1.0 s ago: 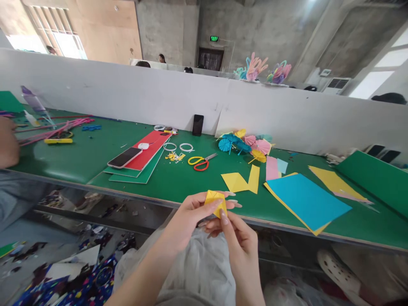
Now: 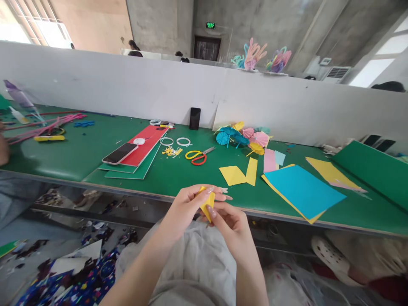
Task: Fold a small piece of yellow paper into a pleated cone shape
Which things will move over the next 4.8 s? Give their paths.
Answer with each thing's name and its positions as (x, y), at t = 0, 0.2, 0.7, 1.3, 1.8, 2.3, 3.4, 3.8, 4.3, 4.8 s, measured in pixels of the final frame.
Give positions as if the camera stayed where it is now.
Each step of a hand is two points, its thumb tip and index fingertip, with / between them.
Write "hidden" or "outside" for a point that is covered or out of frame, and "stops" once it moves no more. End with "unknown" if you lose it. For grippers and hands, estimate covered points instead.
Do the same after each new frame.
small pleated yellow paper: (207, 202) (205, 204) (203, 202) (202, 195) (204, 199) stops
left hand: (214, 188)/(223, 193) (215, 190)/(220, 180) (213, 189)/(212, 172) (209, 184)/(212, 168) (213, 185)/(214, 171) (217, 188)/(218, 174) (217, 191)/(216, 173) stops
right hand: (208, 210)/(203, 207) (209, 207)/(204, 204) (204, 210)/(197, 208) (203, 215)/(198, 211) (204, 219)/(198, 224) (207, 202)/(199, 220) (201, 219)/(198, 214) (203, 220)/(201, 209) (205, 215)/(208, 219) (203, 218)/(205, 225)

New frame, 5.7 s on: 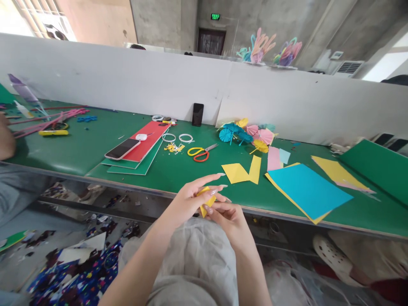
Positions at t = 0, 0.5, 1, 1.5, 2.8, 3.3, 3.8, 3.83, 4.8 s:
small pleated yellow paper: (207, 201) (203, 196) (204, 198) (200, 190) (198, 189) (206, 189) (202, 200) (202, 200) (205, 188)
left hand: (219, 191)/(223, 175) (214, 183)/(218, 170) (216, 189)/(222, 179) (208, 179)/(214, 169) (204, 177)/(213, 167) (217, 191)/(214, 167) (212, 187)/(219, 179) (212, 186)/(219, 178) (198, 171)/(208, 165)
right hand: (205, 209)/(200, 205) (205, 217)/(201, 206) (208, 202)/(204, 200) (194, 220)/(191, 225) (195, 225)/(190, 226) (204, 201)/(201, 209) (199, 208)/(196, 214) (199, 208)/(196, 213) (207, 194)/(201, 201)

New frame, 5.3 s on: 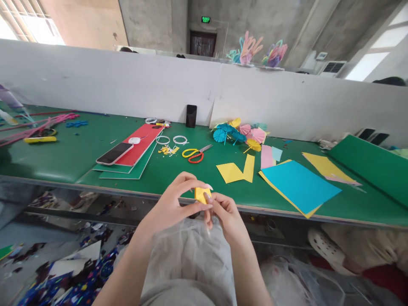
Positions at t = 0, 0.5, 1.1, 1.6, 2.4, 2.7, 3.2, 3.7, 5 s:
small pleated yellow paper: (203, 196) (203, 196) (201, 199) (201, 195) (202, 196) (201, 196) (202, 196) (208, 191) (213, 191)
left hand: (206, 204)/(211, 191) (206, 201)/(209, 190) (200, 207)/(203, 202) (202, 200)/(203, 202) (204, 197)/(194, 191) (203, 194)/(191, 187) (205, 192)/(195, 180) (215, 192)/(222, 197) (210, 193)/(222, 191)
right hand: (208, 196)/(206, 211) (209, 194)/(206, 211) (207, 198)/(206, 216) (207, 199)/(201, 214) (199, 208)/(199, 218) (201, 207)/(197, 217) (203, 205)/(197, 214) (208, 201)/(201, 213) (213, 200)/(205, 210)

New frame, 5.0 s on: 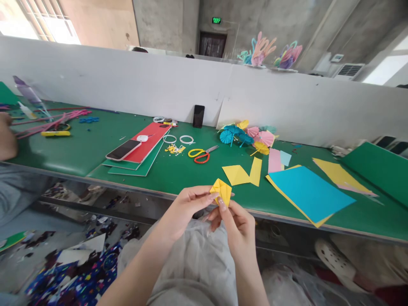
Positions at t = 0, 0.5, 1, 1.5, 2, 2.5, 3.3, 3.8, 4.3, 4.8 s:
small pleated yellow paper: (221, 192) (220, 193) (211, 205) (207, 204) (214, 203) (212, 205) (214, 206) stops
left hand: (218, 194)/(230, 194) (213, 187)/(223, 190) (215, 190)/(217, 193) (214, 194)/(219, 188) (213, 196)/(219, 189) (219, 203)/(225, 193) (216, 201)/(221, 187) (218, 202)/(222, 188) (218, 205)/(221, 189) (220, 206)/(222, 184)
right hand: (220, 202)/(212, 211) (219, 203)/(210, 211) (212, 214)/(206, 225) (217, 206)/(214, 227) (217, 199)/(218, 213) (225, 194)/(224, 213) (229, 194)/(224, 208) (247, 188)/(230, 206) (233, 191)/(228, 204) (232, 192)/(228, 202)

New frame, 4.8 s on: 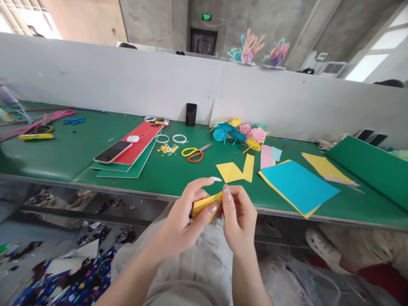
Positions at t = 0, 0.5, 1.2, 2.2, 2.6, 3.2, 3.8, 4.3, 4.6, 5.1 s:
left hand: (212, 206)/(214, 183) (213, 207)/(214, 187) (210, 207)/(210, 188) (211, 208)/(211, 189) (212, 211)/(212, 192) (214, 208)/(212, 190) (214, 210)/(215, 192) (210, 203)/(207, 184) (209, 201)/(206, 180) (209, 201)/(205, 180)
right hand: (224, 191)/(220, 200) (226, 192)/(222, 208) (225, 190)/(221, 209) (224, 191)/(220, 209) (223, 191)/(220, 210) (229, 188)/(221, 208) (224, 191)/(222, 210) (227, 191)/(224, 210) (224, 193)/(221, 213) (221, 194)/(222, 217)

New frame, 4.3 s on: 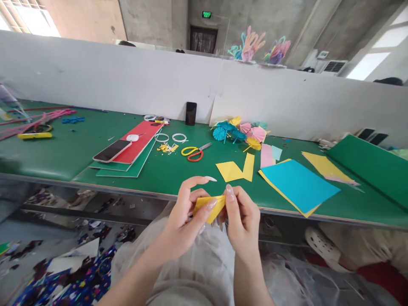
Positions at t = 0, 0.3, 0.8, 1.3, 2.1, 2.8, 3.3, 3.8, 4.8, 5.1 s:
small pleated yellow paper: (210, 207) (208, 205) (207, 204) (211, 206) (208, 205) (211, 204) (204, 195) (192, 173) (195, 165) (195, 166)
left hand: (209, 203)/(207, 183) (208, 200)/(205, 180) (208, 200)/(204, 179) (209, 202)/(207, 181) (209, 202)/(209, 181) (209, 198)/(209, 180) (207, 188)/(204, 173) (198, 168)/(197, 164) (196, 174)/(198, 173) (195, 170)/(196, 171)
right hand: (227, 190)/(224, 210) (224, 192)/(221, 213) (221, 194)/(221, 216) (230, 188)/(228, 215) (222, 194)/(221, 224) (215, 194)/(218, 225) (219, 180)/(217, 213) (191, 179)/(189, 185) (192, 174)/(189, 177) (192, 174)/(189, 178)

